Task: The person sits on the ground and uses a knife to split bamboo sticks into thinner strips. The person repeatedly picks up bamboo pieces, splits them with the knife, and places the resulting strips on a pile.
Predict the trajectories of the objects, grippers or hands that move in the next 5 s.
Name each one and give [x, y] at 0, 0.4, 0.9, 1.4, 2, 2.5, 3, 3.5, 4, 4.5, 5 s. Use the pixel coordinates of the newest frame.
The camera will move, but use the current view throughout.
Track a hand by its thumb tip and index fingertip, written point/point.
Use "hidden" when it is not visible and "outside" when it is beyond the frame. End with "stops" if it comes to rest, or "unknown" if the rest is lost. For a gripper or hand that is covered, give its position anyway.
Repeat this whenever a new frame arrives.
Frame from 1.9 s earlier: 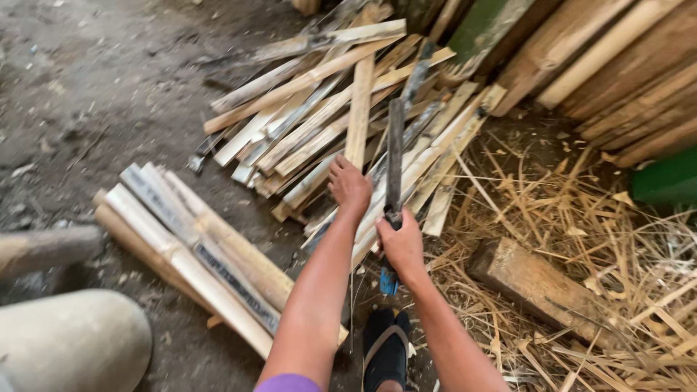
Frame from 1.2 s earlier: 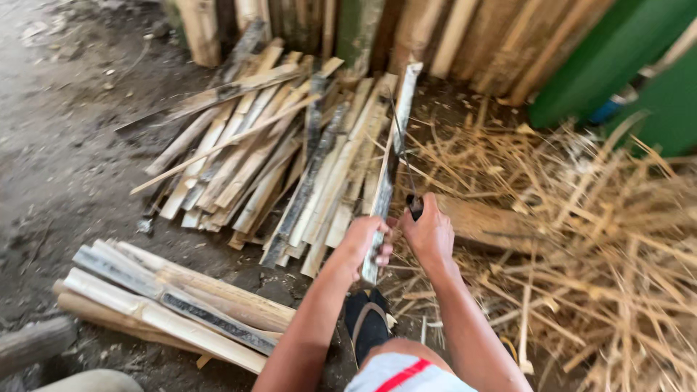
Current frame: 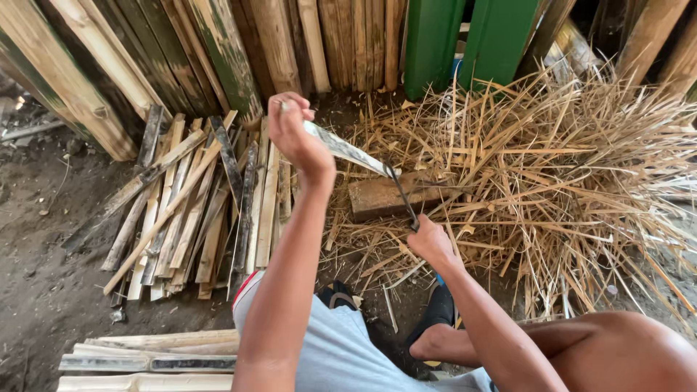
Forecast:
long dark machete knife: [403, 198] [355, 154] [361, 149] [364, 150] [327, 142] [342, 157] [351, 157] [392, 203] [343, 150] [361, 153] [340, 151]
pale bamboo slat with grey mottling: [338, 145] [353, 145] [352, 142] [348, 141] [334, 127] [330, 120] [317, 113] [317, 118] [362, 148] [350, 142] [333, 133]
left hand: [295, 100]/[307, 101] [318, 119]/[319, 119] [315, 122]/[319, 125] [311, 114]/[311, 116] [285, 90]/[291, 98] [261, 75]/[282, 90] [257, 52]/[268, 70] [241, 61]/[270, 72] [332, 140]/[341, 141] [312, 134]/[321, 134] [290, 114]/[300, 117]
right hand: [414, 232]/[420, 217] [378, 223]/[389, 208] [381, 215]/[396, 193] [380, 208]/[392, 192] [370, 218]/[376, 206] [374, 216]/[384, 199] [371, 223]/[378, 223] [394, 236]/[406, 223] [382, 224]/[391, 211] [379, 208]/[388, 199] [371, 220]/[376, 215]

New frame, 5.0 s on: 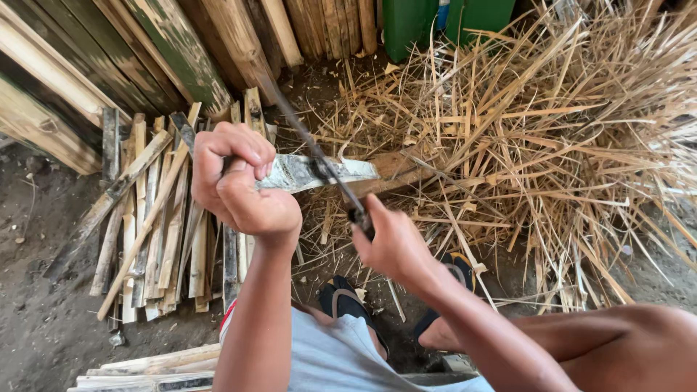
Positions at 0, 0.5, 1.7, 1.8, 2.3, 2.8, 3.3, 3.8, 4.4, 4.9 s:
long dark machete knife: [319, 159] [339, 163] [401, 191] [370, 169] [333, 159] [348, 168] [344, 165] [332, 167] [325, 170] [328, 178]
pale bamboo slat with grey mottling: [298, 172] [281, 159] [299, 159] [304, 159] [302, 159] [289, 167] [286, 164] [276, 161] [271, 163] [263, 162]
left hand: [238, 160]/[252, 161] [172, 138]/[225, 130] [203, 126]/[257, 131] [236, 124]/[268, 138] [236, 132]/[266, 151] [219, 128]/[256, 154] [212, 132]/[245, 157] [176, 126]/[219, 152] [148, 131]/[195, 150] [145, 134]/[188, 150]
right hand: [367, 233]/[371, 225] [373, 225]/[378, 215] [419, 233]/[424, 225] [404, 236]/[412, 231] [380, 243]/[394, 228] [382, 238]/[393, 212] [379, 241]/[392, 213] [384, 236]/[388, 225] [374, 230]/[381, 214] [377, 236]/[383, 218]

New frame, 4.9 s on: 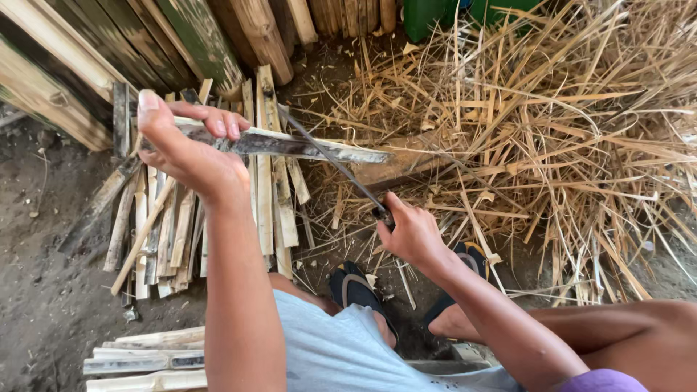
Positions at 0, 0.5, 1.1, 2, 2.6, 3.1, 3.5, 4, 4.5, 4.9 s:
long dark machete knife: [335, 163] [327, 153] [395, 180] [373, 145] [394, 176] [408, 178] [365, 138] [386, 161] [395, 176] [455, 176]
pale bamboo slat with grey mottling: [270, 143] [271, 144] [265, 147] [314, 111] [301, 116] [303, 101] [307, 102] [302, 102] [297, 104] [330, 159]
left hand: [152, 110]/[195, 128] [164, 108]/[211, 116] [126, 107]/[189, 122] [306, 84]/[271, 75] [303, 73]/[254, 57] [291, 53]/[266, 47] [318, 61]/[287, 56] [286, 39]/[235, 24] [280, 52]/[254, 48] [350, 132]/[360, 159]
right hand: [384, 224]/[390, 206] [377, 225]/[383, 211] [400, 216]/[413, 192] [404, 223]/[415, 219] [415, 214]/[419, 208] [425, 213]/[429, 208] [389, 211]/[394, 200] [401, 206]/[405, 201] [416, 219]/[425, 203] [448, 212]/[453, 212]

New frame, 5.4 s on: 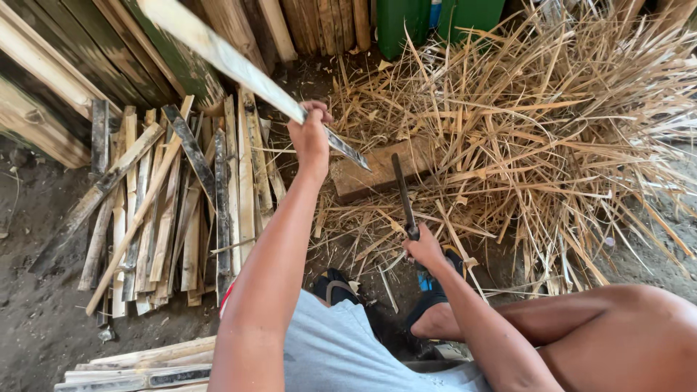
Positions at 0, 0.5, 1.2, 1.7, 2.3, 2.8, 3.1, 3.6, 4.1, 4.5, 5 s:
long dark machete knife: [404, 196] [296, 164] [342, 165] [314, 159] [371, 184] [350, 179] [321, 160] [345, 179] [362, 183] [378, 183] [362, 167]
pale bamboo slat with grey mottling: [289, 106] [276, 136] [264, 130] [255, 123] [263, 118] [280, 133] [261, 127] [259, 128] [274, 129] [261, 128] [281, 129]
left hand: [324, 108]/[327, 108] [196, 93]/[216, 105] [192, 92]/[200, 90] [178, 78]/[188, 76] [188, 71]/[201, 73] [204, 86]/[232, 117] [185, 82]/[218, 116] [187, 86]/[215, 107] [227, 71]/[247, 88] [194, 70]/[221, 84] [247, 72]/[253, 101]
right hand: [402, 240]/[409, 233] [348, 227]/[358, 220] [363, 219]/[370, 209] [354, 222]/[361, 210] [382, 221]/[394, 201] [357, 213]/[369, 195] [355, 223]/[362, 214] [363, 219]/[373, 201] [372, 230]/[380, 217] [378, 215]/[387, 202] [375, 214]/[385, 204]

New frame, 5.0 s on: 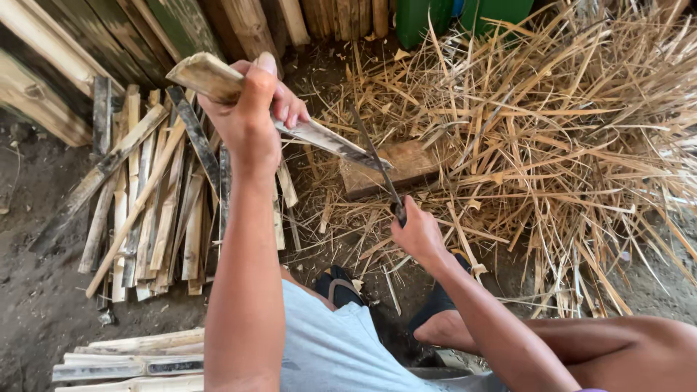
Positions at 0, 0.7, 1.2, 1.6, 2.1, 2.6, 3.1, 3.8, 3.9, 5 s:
long dark machete knife: [379, 166] [352, 154] [403, 193] [371, 155] [366, 142] [391, 174] [388, 162] [145, 335] [147, 334] [243, 166]
pale bamboo slat with grey mottling: [300, 127] [270, 122] [292, 100] [297, 92] [314, 91] [298, 93] [300, 83] outside outside [159, 380]
dark weathered bamboo slat: [224, 201] [224, 201] [224, 201] [224, 201] [224, 201] [224, 201] [224, 201] [224, 201] [224, 201] [224, 167]
left hand: [266, 65]/[270, 97] [217, 58]/[230, 88] [286, 60]/[250, 37] [292, 47]/[256, 40] [308, 38]/[240, 18] [269, 34]/[192, 39] [342, 87]/[325, 91] [137, 361]/outside [147, 361]/outside [228, 184]/[234, 189]
right hand: [391, 215]/[401, 206] [385, 219]/[395, 197] [411, 236]/[417, 227] [391, 211]/[397, 208] [387, 211]/[395, 206] [403, 218]/[411, 204] [393, 209]/[400, 204] [197, 347]/[193, 326] [196, 346]/[192, 324] [265, 216]/[278, 213]

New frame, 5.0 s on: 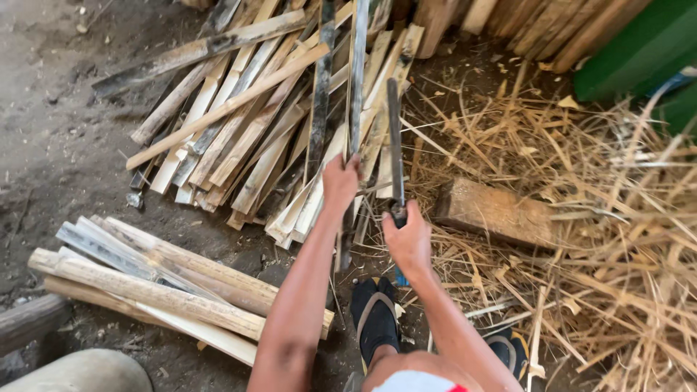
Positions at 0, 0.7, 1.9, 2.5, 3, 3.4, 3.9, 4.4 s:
long dark machete knife: [395, 152] [554, 254] [573, 225] [548, 259] [531, 244] [525, 243] [558, 239] [556, 202]
dark weathered bamboo slat: [353, 131] [588, 136] [581, 224] [567, 194] [548, 180] [558, 175] [582, 204] [600, 239]
left hand: [356, 155]/[356, 161] outside/[690, 109] outside [686, 167]/[696, 188] [664, 136]/[675, 153] [656, 137]/[655, 145] outside outside
right hand: [386, 214]/[398, 218] [528, 304]/[542, 297] [565, 343]/[584, 328] [535, 290]/[563, 269] [520, 291]/[527, 283] [508, 286]/[529, 269] [543, 311]/[545, 302] [549, 317]/[570, 296]

